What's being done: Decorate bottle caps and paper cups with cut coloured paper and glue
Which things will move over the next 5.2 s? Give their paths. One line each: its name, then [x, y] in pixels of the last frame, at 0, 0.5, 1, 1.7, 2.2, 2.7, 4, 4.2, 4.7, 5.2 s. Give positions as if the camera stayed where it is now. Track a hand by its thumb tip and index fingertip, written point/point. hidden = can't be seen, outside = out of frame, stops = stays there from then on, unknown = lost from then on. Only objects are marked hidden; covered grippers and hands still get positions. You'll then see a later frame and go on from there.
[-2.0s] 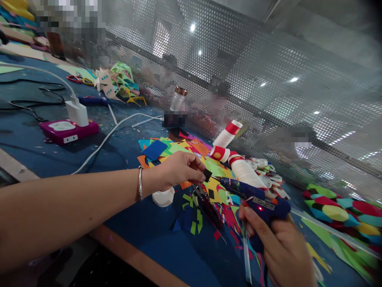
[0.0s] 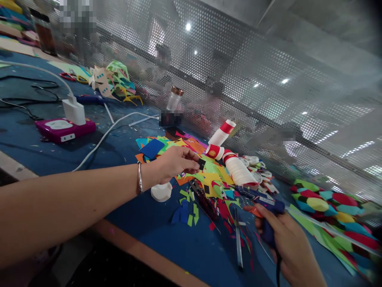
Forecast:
dark blue hot glue gun: [265, 203] [264, 207] [262, 209] [257, 214] stops
small black paper square: [201, 163] [201, 163] [198, 160] [197, 162] [200, 166] [202, 172] hidden hidden hidden hidden
small blue paper piece: [184, 213] [184, 213] [184, 213] [198, 198] [207, 188] [212, 175] stops
left hand: [200, 168]/[198, 161] [200, 166]/[198, 161] [197, 164]/[195, 158] [195, 164]/[196, 158] [198, 168]/[198, 161] [202, 179]/[204, 171] [207, 178]/[203, 173] stops

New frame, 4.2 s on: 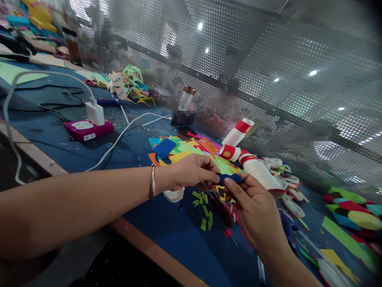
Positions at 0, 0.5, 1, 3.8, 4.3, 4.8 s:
dark blue hot glue gun: [286, 226] [286, 226] [286, 226] hidden [342, 236] hidden
small black paper square: hidden hidden hidden [215, 159] [221, 170] [222, 179]
small blue paper piece: [229, 179] [229, 177] [229, 178] [208, 169] [208, 178] hidden
left hand: [221, 180]/[218, 176] [223, 181]/[218, 175] [222, 182]/[218, 175] [216, 161]/[210, 161] [220, 173]/[217, 171] [220, 181]/[221, 177]

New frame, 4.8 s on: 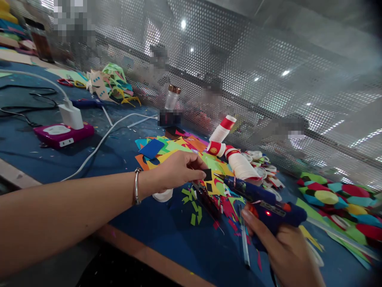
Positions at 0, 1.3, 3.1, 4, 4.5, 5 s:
dark blue hot glue gun: hidden [265, 209] [265, 212] [273, 219] stops
small black paper square: [207, 175] [208, 178] [203, 166] [199, 161] [201, 161] [204, 171]
small blue paper piece: [176, 205] [176, 205] [176, 205] hidden hidden [210, 173]
left hand: [206, 177]/[206, 172] [207, 180]/[207, 174] [201, 167]/[201, 161] [197, 163]/[199, 159] [200, 162]/[200, 158] [203, 174]/[206, 168]

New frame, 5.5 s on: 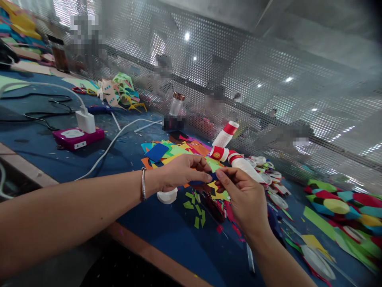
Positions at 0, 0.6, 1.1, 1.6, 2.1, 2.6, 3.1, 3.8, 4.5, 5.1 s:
small black paper square: hidden hidden [211, 168] [209, 168] [208, 170] [213, 167] [211, 167] [204, 166] [201, 174] [198, 177]
small blue paper piece: hidden hidden [205, 162] [203, 160] [201, 162] [204, 160] [203, 163] [196, 163] [192, 172] [190, 174]
small blue paper piece: [214, 176] [214, 174] [216, 173] [214, 173] [213, 175] [219, 172] [219, 170] [213, 171] [208, 179] [205, 181]
round white cap: [167, 195] [167, 195] [167, 195] [167, 195] [181, 169] [198, 171] [203, 169] [202, 164] [201, 175] [201, 178]
left hand: [214, 179]/[211, 173] [210, 175]/[208, 170] [201, 164]/[213, 156] [153, 201]/[173, 180] [176, 182]/[189, 166] [202, 184]/[205, 174] [209, 177]/[211, 171] [203, 179]/[213, 160] [196, 190]/[215, 165] [196, 193]/[216, 169]
right hand: [217, 171]/[216, 172] [222, 171]/[219, 173] [221, 173]/[221, 172] [219, 175]/[218, 173] [216, 176]/[216, 175] [223, 177]/[225, 171] [225, 179]/[226, 173] [221, 181]/[220, 170] [213, 177]/[213, 172] [211, 179]/[211, 172]

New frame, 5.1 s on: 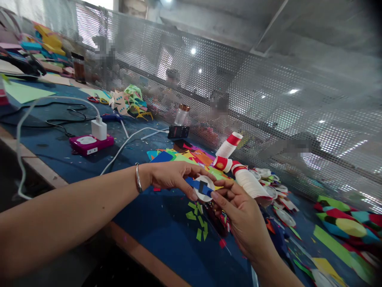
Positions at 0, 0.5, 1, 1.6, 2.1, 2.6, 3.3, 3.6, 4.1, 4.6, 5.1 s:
small black paper square: [201, 187] [202, 187] [190, 189] [174, 196] [174, 196] [174, 196] [174, 196] [174, 196] [174, 196] [174, 196] hidden
small blue paper piece: [193, 183] [194, 183] [183, 185] [166, 190] [166, 190] [166, 190] [166, 190] [166, 190] [166, 190] [166, 190] hidden
small blue paper piece: [208, 191] [208, 192] [197, 195] [182, 202] [182, 202] [182, 202] [182, 202] [182, 202] [182, 202] [182, 202] hidden
round white cap: [204, 188] [202, 188] [192, 190] [176, 198] stops
lime green paper sheet: hidden hidden hidden hidden hidden hidden [219, 178] [221, 176] [224, 171] [234, 166] [198, 187]
left hand: [198, 203]/[219, 181] [197, 204]/[216, 180] [184, 203]/[205, 187] [181, 157]/[185, 153] [181, 155]/[182, 153] [203, 158]/[202, 153] [217, 172]/[213, 168] [218, 171]/[215, 167] [217, 160]/[221, 159] [222, 151]/[223, 149] [188, 171]/[193, 164]
right hand: [214, 190]/[214, 183] [214, 188]/[213, 185] [203, 198]/[210, 183] [226, 186]/[227, 182] [233, 184]/[234, 181] [245, 180]/[245, 182] [246, 181]/[245, 184] [246, 181]/[245, 183] [246, 181]/[246, 183] [248, 176]/[251, 173] [214, 189]/[216, 197]

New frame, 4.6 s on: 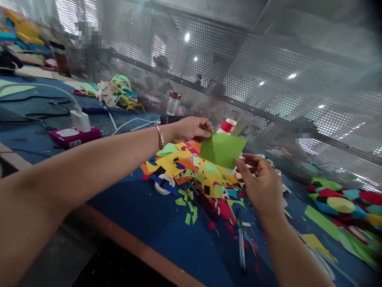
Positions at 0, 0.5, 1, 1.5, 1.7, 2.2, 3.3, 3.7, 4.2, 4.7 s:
round white cap: [165, 184] [165, 184] hidden hidden hidden hidden [196, 171] [212, 162] [207, 168] [203, 170]
lime green paper sheet: [223, 150] [187, 174] [166, 187] [170, 187] [172, 186] [173, 185] [204, 171] [216, 162] [208, 172] [204, 175]
left hand: [210, 136]/[211, 134] [176, 158]/[182, 151] [160, 168]/[164, 167] [163, 197]/[171, 184] [162, 192]/[169, 186] [159, 190]/[159, 192] [191, 173]/[187, 172] [204, 158]/[198, 156] [201, 160]/[195, 158] [203, 166]/[195, 165]
right hand: [236, 159]/[241, 157] [202, 174]/[205, 182] [199, 174]/[200, 178] [229, 164]/[242, 154] [242, 164]/[257, 156] [238, 164]/[252, 156] [216, 169]/[221, 159] [233, 161]/[226, 163] [216, 164]/[210, 165] [209, 169]/[205, 167]

